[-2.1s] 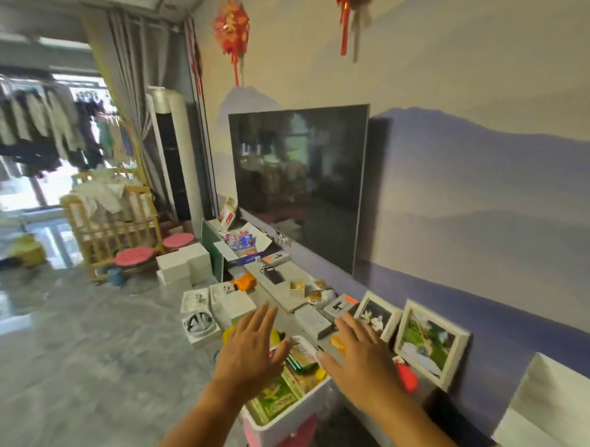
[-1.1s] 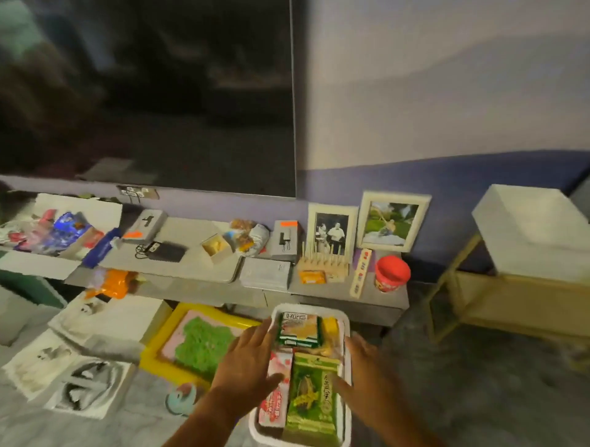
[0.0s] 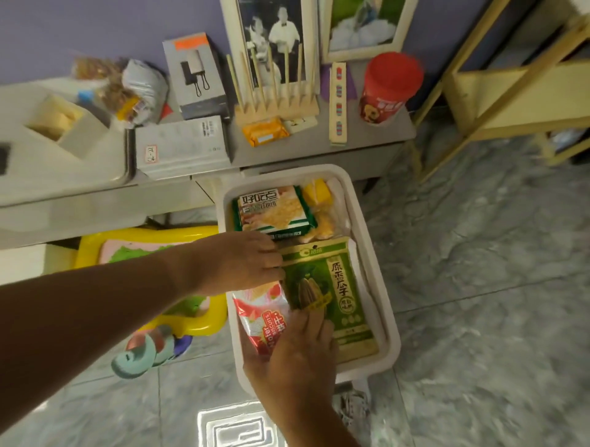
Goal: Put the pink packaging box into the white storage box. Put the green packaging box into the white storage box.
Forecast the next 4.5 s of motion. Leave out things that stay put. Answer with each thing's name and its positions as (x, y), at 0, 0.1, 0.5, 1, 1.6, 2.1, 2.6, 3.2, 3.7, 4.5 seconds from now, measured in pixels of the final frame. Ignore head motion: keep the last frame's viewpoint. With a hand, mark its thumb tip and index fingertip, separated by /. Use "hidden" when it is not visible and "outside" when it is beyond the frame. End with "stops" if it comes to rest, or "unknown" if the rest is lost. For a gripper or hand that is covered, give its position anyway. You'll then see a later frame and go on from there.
pink wafer biscuit pack: (263, 312) (269, 303) outside hidden hidden outside outside outside outside hidden
right hand: (247, 350)/(291, 322) (255, 345)/(304, 301) outside unknown

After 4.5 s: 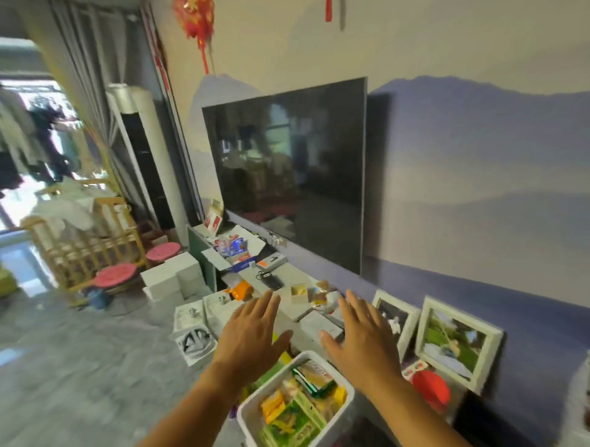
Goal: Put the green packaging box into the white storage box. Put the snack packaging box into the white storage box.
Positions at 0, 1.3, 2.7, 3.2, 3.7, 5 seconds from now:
green sunflower seed bag: (293, 425) (290, 425) (428, 325) outside outside outside
left hand: (294, 327)/(278, 290) (280, 414)/(287, 405) (392, 359)/(439, 303) outside outside outside
right hand: (320, 329)/(339, 293) (285, 433)/(291, 431) (385, 358)/(477, 327) outside outside outside

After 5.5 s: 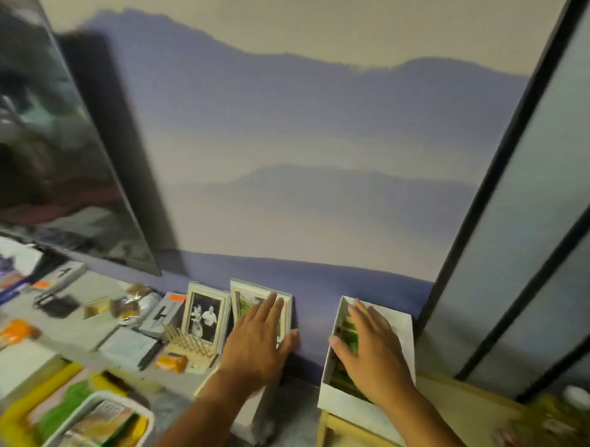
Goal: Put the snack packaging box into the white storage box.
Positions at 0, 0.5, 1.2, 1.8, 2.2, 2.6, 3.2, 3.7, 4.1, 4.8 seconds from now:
green and white cracker pack: hidden (92, 433) (92, 433) (92, 424) (95, 409) (70, 348) outside (359, 390) (371, 343) (364, 341)
left hand: (297, 326)/(282, 292) outside outside (76, 426)/(78, 420) (75, 414)/(84, 394) (28, 386)/(47, 327) outside/(203, 435) (341, 424)/(344, 358) (375, 367)/(363, 316) (359, 349)/(357, 316)
right hand: (332, 330)/(352, 296) outside outside/(20, 411) (76, 443)/(100, 424) (70, 425)/(108, 400) (46, 380)/(75, 343) outside (337, 405)/(384, 385) (357, 358)/(388, 332) (355, 357)/(376, 329)

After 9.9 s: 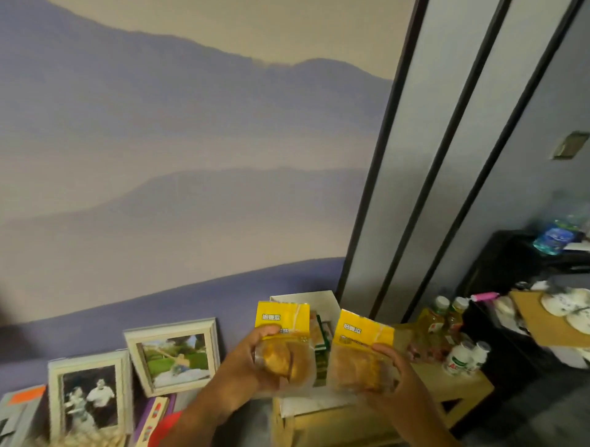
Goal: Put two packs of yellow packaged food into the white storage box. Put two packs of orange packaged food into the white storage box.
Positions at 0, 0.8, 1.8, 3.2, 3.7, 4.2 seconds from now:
yellow and clear pastry packet: (283, 348) (304, 347) (303, 366) stops
yellow and clear pastry packet: (360, 354) (328, 345) (332, 366) stops
left hand: (287, 388)/(280, 337) (310, 375)/(299, 339) (270, 331)/(233, 298) unknown
right hand: (354, 398)/(371, 349) (338, 365)/(333, 338) (307, 319)/(311, 277) outside outside outside

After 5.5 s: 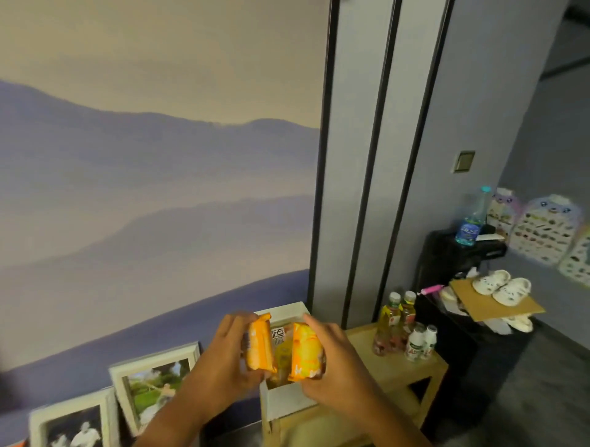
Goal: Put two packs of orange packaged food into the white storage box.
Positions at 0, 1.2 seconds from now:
small orange snack packet: (260, 344) (275, 327)
small orange snack packet: (306, 351) (286, 319)
left hand: (272, 375)/(263, 321) (279, 332)/(271, 320)
right hand: (295, 378)/(307, 311) (283, 336)/(282, 313)

